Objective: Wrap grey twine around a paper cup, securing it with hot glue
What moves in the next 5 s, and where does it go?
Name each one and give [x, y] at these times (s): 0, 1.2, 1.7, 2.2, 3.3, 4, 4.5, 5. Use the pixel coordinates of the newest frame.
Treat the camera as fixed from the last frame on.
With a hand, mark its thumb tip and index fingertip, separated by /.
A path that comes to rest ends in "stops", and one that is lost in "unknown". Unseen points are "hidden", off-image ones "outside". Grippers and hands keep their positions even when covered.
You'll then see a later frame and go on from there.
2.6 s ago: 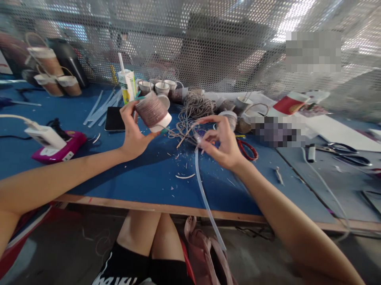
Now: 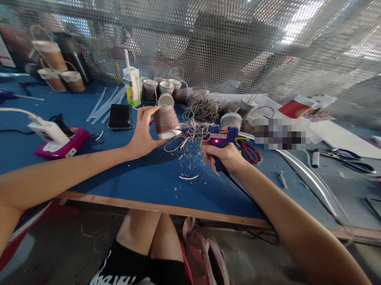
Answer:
twine-wrapped paper cup: [167, 123] [168, 121] [169, 121] [171, 127] [168, 124] [172, 127] [173, 128] [177, 131]
left hand: [172, 141]/[162, 108] [169, 142]/[157, 107] [169, 142]/[157, 108] [171, 145]/[166, 113] [169, 142]/[162, 110] [171, 146]/[164, 113] [170, 149]/[163, 114] [170, 156]/[167, 115]
right hand: [198, 147]/[208, 155] [219, 147]/[227, 137] [191, 142]/[196, 144] [214, 128]/[210, 139] [216, 126]/[221, 127] [220, 123]/[221, 139] [212, 134]/[210, 147] [204, 140]/[216, 126]

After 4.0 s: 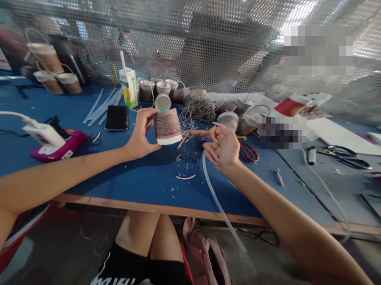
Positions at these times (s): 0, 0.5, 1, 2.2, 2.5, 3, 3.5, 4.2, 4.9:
twine-wrapped paper cup: [168, 127] [169, 128] [173, 131] [167, 125] [165, 126] [139, 100] [113, 74] [161, 120] [162, 122]
blue hot glue gun: [208, 141] [208, 141] [208, 141] [208, 141] [208, 141] [208, 141] [211, 136] [220, 122] [210, 131]
left hand: [168, 146]/[160, 113] [166, 149]/[159, 115] [166, 156]/[162, 116] [169, 143]/[163, 111] [166, 139]/[166, 114] [151, 125]/[120, 95] [121, 106]/[108, 74] [166, 139]/[153, 104] [167, 141]/[154, 106]
right hand: [216, 123]/[216, 138] [207, 133]/[205, 146] [200, 139]/[211, 126] [183, 150]/[194, 139] [206, 132]/[206, 139] [211, 141]/[225, 125] unknown

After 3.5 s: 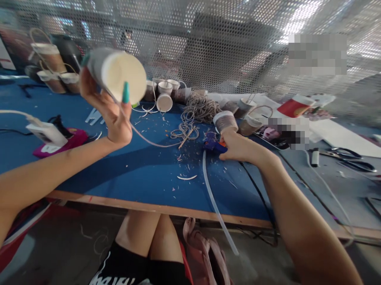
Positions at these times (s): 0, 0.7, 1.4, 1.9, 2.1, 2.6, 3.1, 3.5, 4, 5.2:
twine-wrapped paper cup: [116, 74] [163, 120] [164, 122] [163, 120] [163, 120] [166, 121] [166, 122] [168, 124] [169, 127] [168, 129]
blue hot glue gun: [214, 135] [225, 123] [214, 132] [218, 128] [219, 127] [219, 128] [214, 142] [208, 140] stops
left hand: [123, 106]/[111, 74] [168, 139]/[155, 104] [168, 142]/[156, 106] [167, 139]/[156, 106] [167, 140]/[155, 105] [166, 144]/[151, 107] [167, 144]/[153, 107] [169, 145]/[157, 109] [167, 147]/[160, 111] [166, 148]/[160, 113]

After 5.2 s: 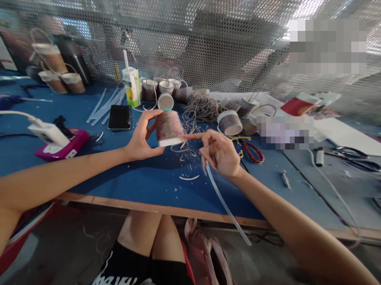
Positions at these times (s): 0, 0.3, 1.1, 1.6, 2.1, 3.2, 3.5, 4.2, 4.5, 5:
twine-wrapped paper cup: [170, 129] [170, 128] [174, 127] [181, 135] [178, 134] [170, 132] [164, 122] stops
blue hot glue gun: [210, 140] [210, 140] [210, 140] [210, 140] [210, 140] [215, 139] [239, 124] [213, 140] [214, 141] [218, 136]
left hand: [168, 148]/[161, 113] [168, 148]/[162, 113] [165, 152]/[158, 111] [168, 157]/[165, 112] [173, 151]/[172, 117] [167, 145]/[170, 117] [168, 138]/[159, 107] [172, 143]/[163, 113] [172, 143]/[163, 112] [170, 140]/[161, 109]
right hand: [215, 132]/[210, 148] [225, 131]/[219, 144] [220, 129]/[224, 127] [188, 154]/[207, 128] [185, 154]/[197, 130] [219, 144]/[220, 138] [227, 124]/[224, 130] [191, 148]/[203, 160] [193, 150]/[203, 158] [201, 149]/[209, 157]

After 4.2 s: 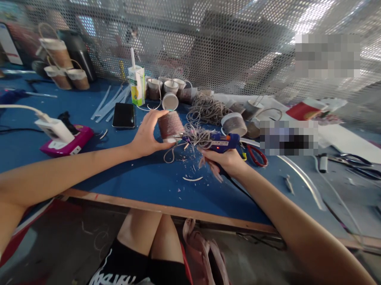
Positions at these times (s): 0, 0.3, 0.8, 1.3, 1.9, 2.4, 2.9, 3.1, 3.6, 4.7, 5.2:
blue hot glue gun: [220, 142] [219, 143] [224, 139] [229, 138] [221, 139] [228, 149] stops
left hand: [177, 143]/[169, 113] [177, 143]/[169, 112] [175, 141]/[167, 109] [174, 140]/[165, 107] [174, 144]/[167, 109] [173, 146]/[161, 106] [175, 147]/[170, 112] [174, 147]/[171, 113] [176, 145]/[173, 117] [175, 147]/[171, 112] [172, 149]/[167, 111]
right hand: [196, 150]/[207, 162] [198, 151]/[208, 160] [206, 151]/[214, 159] [210, 148]/[219, 159] [209, 153]/[225, 139] [213, 140]/[197, 149] [232, 117]/[220, 144] [214, 123]/[213, 141] [201, 151]/[202, 166] [229, 132]/[219, 152] [234, 120]/[229, 143]

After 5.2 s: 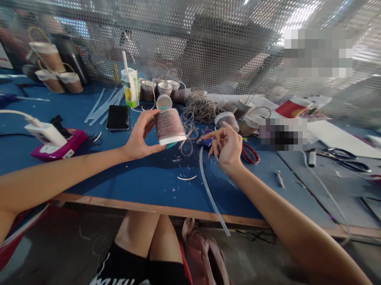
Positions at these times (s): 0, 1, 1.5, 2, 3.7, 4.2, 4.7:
twine-wrapped paper cup: [170, 127] [174, 134] [169, 129] [170, 128] [163, 122] stops
left hand: [165, 149]/[159, 112] [171, 152]/[168, 113] [170, 147]/[163, 110] [169, 145]/[163, 110] [167, 138]/[156, 109] stops
right hand: [224, 119]/[220, 141] [185, 152]/[195, 123] [188, 154]/[193, 152] [197, 147]/[200, 136] unknown

